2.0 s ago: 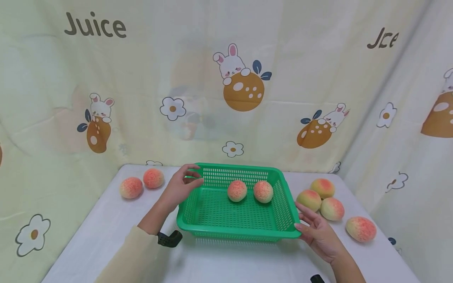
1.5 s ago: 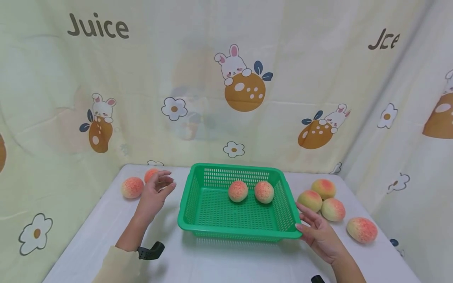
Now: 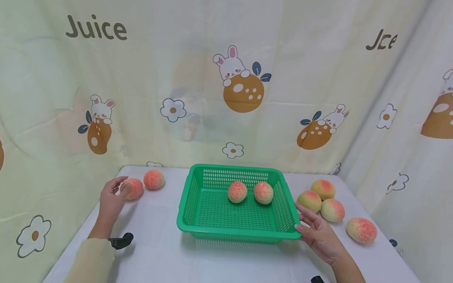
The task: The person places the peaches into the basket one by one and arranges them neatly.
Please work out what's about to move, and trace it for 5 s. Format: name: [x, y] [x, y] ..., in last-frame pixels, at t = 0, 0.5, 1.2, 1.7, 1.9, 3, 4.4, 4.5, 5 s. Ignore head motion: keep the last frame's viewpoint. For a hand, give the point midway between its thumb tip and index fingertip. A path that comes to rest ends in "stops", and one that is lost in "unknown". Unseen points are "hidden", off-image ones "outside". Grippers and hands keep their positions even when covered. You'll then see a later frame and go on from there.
pink and yellow peach: [132, 189] [132, 189] [132, 189] [132, 191] [133, 190] [155, 179] [186, 169] [188, 168] [197, 167]
left hand: [140, 179] [142, 181] [144, 181] [145, 183] [147, 181] [167, 171] [196, 163] [198, 162] [207, 161]

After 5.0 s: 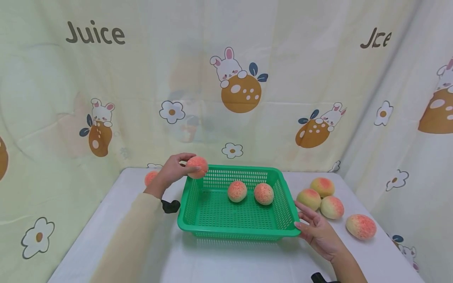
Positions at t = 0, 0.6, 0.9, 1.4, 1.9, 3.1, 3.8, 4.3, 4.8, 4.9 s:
pink and yellow peach: [197, 167] [204, 168] [208, 169] [210, 172] [210, 174] [211, 179] stops
left hand: [206, 161] [213, 163] [218, 164] [219, 169] [219, 171] [222, 176] stops

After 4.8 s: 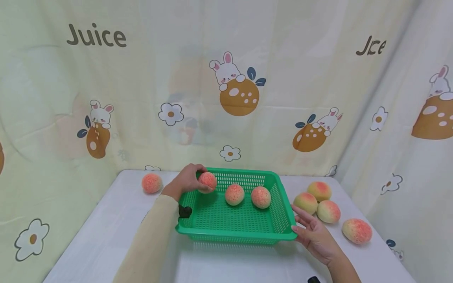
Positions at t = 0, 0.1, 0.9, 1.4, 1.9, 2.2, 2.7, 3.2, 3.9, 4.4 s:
pink and yellow peach: [207, 182] [207, 182] [206, 192] stops
left hand: [218, 180] [218, 180] [215, 183] [215, 181] [204, 172] [192, 172] [174, 175] [168, 175] [164, 175] [162, 176]

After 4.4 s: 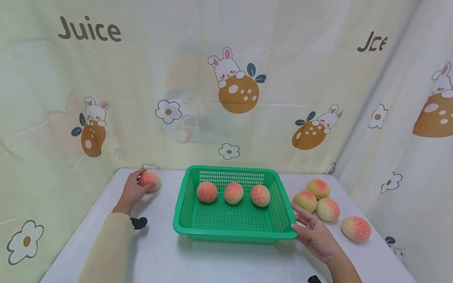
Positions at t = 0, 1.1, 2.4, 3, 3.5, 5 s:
pink and yellow peach: [149, 182] [150, 183] [151, 190] [156, 194] [159, 196] [171, 188]
left hand: [160, 175] [160, 178] [164, 184] [167, 189] [171, 191] [182, 183]

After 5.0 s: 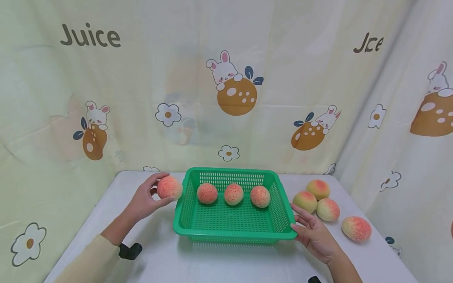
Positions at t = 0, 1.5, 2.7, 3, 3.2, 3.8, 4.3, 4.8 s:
pink and yellow peach: [170, 189] [199, 172] [233, 177] [238, 180] [243, 183] [253, 191] [259, 196] [261, 199]
left hand: [182, 184] [209, 168] [241, 173] [246, 175] [250, 177] [260, 186] [265, 190] [267, 195]

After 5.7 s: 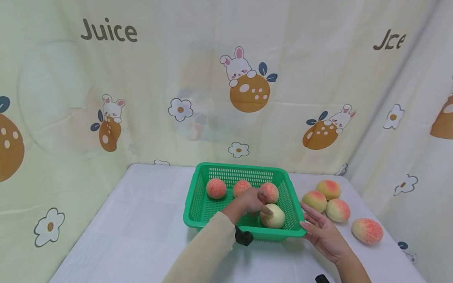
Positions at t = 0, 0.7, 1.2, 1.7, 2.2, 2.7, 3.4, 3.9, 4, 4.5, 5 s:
left hand: [276, 206] [278, 209] [275, 203] [278, 202] [277, 204] [276, 201] [266, 195] [252, 190] [248, 189] [221, 190] [200, 191]

